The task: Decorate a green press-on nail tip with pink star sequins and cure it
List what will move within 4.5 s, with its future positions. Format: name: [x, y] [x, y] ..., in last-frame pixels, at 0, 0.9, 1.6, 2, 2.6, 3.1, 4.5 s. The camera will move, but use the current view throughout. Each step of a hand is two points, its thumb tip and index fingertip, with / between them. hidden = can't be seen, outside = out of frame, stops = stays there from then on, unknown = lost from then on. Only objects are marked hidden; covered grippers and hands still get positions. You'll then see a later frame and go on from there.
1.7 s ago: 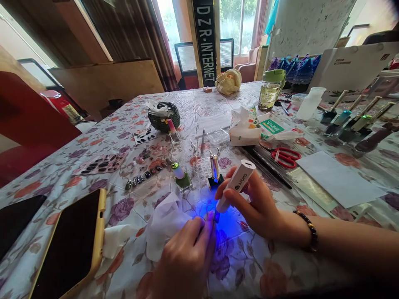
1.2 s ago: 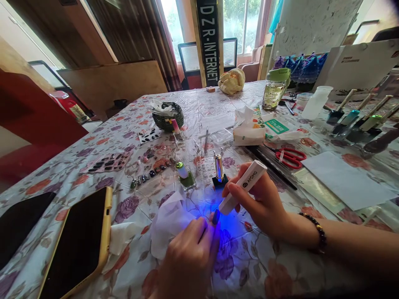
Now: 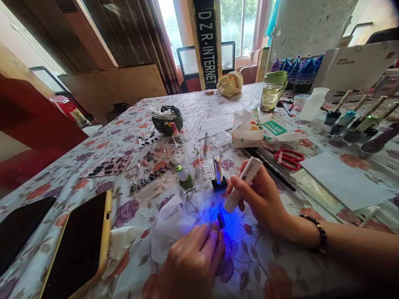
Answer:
white handheld UV nail lamp: [243, 184] [245, 184] [246, 184] [246, 183] [251, 192] [254, 198] [199, 223]
left hand: [220, 237]/[221, 238] [220, 237]/[222, 237] [220, 235]/[221, 226] [219, 235]/[222, 234] [220, 236]/[223, 226] [216, 238]/[219, 233] [216, 229]/[216, 226]
right hand: [233, 179]/[239, 175] [235, 176]/[239, 174] [237, 175]/[240, 172] [238, 175]/[241, 171] [238, 191]/[239, 180] [249, 218]/[240, 178] [216, 232]/[195, 210]

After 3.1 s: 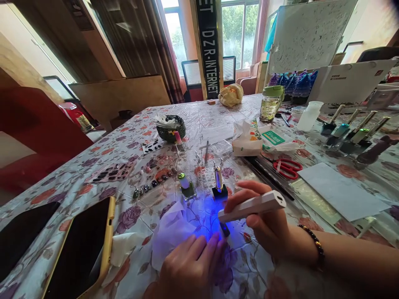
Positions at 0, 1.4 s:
white handheld UV nail lamp: [252, 206] [201, 228]
left hand: [216, 245]/[219, 241] [217, 236]/[216, 232]
right hand: [247, 225]/[239, 186] [217, 239]/[199, 215]

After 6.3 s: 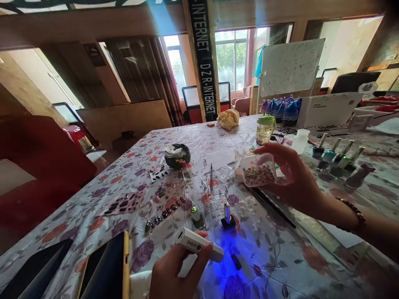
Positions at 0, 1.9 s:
white handheld UV nail lamp: [199, 244] [211, 250]
clear box of multicolored nail charms: [258, 170] [301, 187]
left hand: [207, 244]/[209, 238] [221, 256]/[217, 247]
right hand: [255, 184]/[263, 148] [291, 215]/[307, 161]

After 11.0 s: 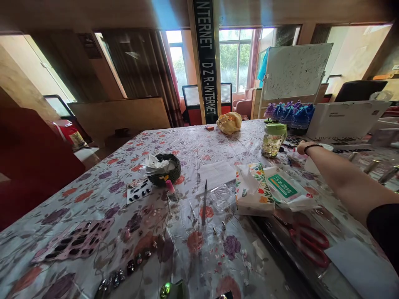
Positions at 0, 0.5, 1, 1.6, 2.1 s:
clear box of white nail beads: hidden hidden [288, 160] [309, 278] [298, 298]
right hand: [290, 144]/[293, 141] [283, 137]/[286, 133] [283, 166]/[284, 150] [306, 295]/outside outside

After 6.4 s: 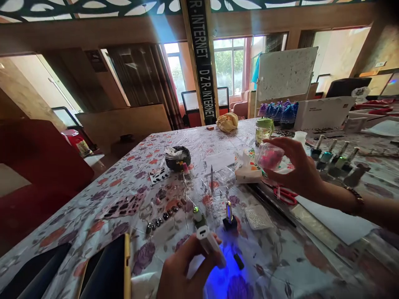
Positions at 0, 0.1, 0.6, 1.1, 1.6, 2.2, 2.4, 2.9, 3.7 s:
white handheld UV nail lamp: [210, 246] [210, 245] [214, 250] [214, 248] [214, 247] [222, 251] [230, 258] [252, 225] [274, 237]
clear box of pink star sequins: [269, 157] [273, 171] [267, 208] [267, 212] [261, 215] [258, 217] stops
left hand: [218, 247]/[219, 251] [218, 246]/[219, 250] [226, 258]/[221, 249] [222, 252]/[218, 248] [224, 253]/[222, 251] [231, 261]/[227, 251] [239, 275]/[237, 264] [231, 259]/[229, 240] [226, 251]/[226, 243]
right hand: [269, 170]/[273, 142] [272, 184]/[275, 155] [268, 221]/[268, 193] [268, 225]/[258, 195] [268, 229]/[249, 201] [259, 228]/[251, 218] [246, 289]/[232, 253] [246, 242]/[247, 222] [265, 240]/[270, 238]

